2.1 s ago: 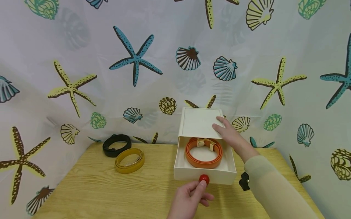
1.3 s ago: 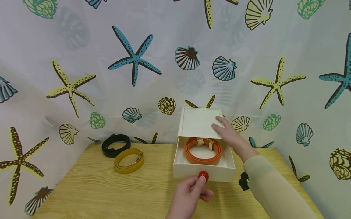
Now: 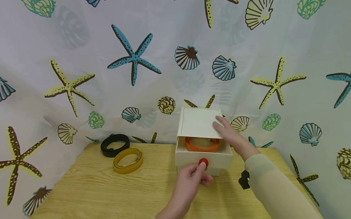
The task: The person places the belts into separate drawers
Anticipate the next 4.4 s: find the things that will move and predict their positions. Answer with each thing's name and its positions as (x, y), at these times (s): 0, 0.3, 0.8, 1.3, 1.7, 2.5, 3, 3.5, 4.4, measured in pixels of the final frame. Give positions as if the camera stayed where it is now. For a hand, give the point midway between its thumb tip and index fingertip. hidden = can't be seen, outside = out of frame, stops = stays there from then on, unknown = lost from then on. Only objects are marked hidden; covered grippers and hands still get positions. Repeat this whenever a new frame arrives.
white drawer with red knob: (203, 157) (204, 155) (203, 151) (203, 147) (203, 145) stops
left hand: (195, 160) (196, 158) (195, 153) (194, 149) (195, 147) (194, 145) (194, 145) (193, 146) (188, 156)

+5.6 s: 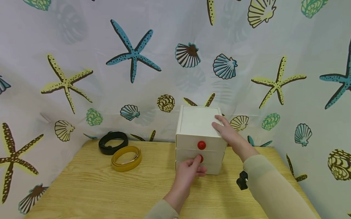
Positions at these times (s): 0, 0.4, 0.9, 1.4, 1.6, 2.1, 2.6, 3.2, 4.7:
white drawer with red knob: (201, 156) (201, 157) (201, 157) (201, 156) (201, 157) (200, 159) (200, 160) (200, 163) (200, 170)
left hand: (190, 154) (190, 154) (191, 154) (190, 154) (190, 154) (190, 156) (190, 159) (191, 164) (190, 178)

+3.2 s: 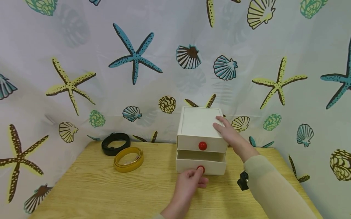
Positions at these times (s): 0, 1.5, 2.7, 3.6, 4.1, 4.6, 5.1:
white drawer with red knob: (201, 163) (201, 170) (201, 173) stops
left hand: (192, 165) (191, 178) (192, 186) (191, 186) (186, 185) (178, 183) (168, 181)

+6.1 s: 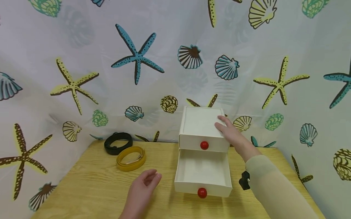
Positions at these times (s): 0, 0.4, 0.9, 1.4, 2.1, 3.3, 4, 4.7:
left hand: (152, 165) (145, 160) (139, 155) (136, 155) (134, 155) (134, 156) (134, 158) (138, 156)

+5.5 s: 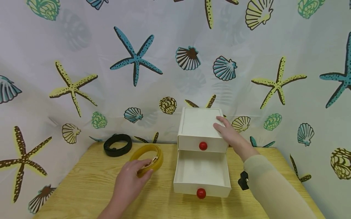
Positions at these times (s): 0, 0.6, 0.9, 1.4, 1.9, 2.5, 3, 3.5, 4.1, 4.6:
coiled yellow belt: (146, 160) (160, 162) (168, 165) (183, 168) (194, 169) (200, 166) stops
left hand: (146, 160) (159, 164) (166, 167) (179, 171) (189, 171) (194, 168) stops

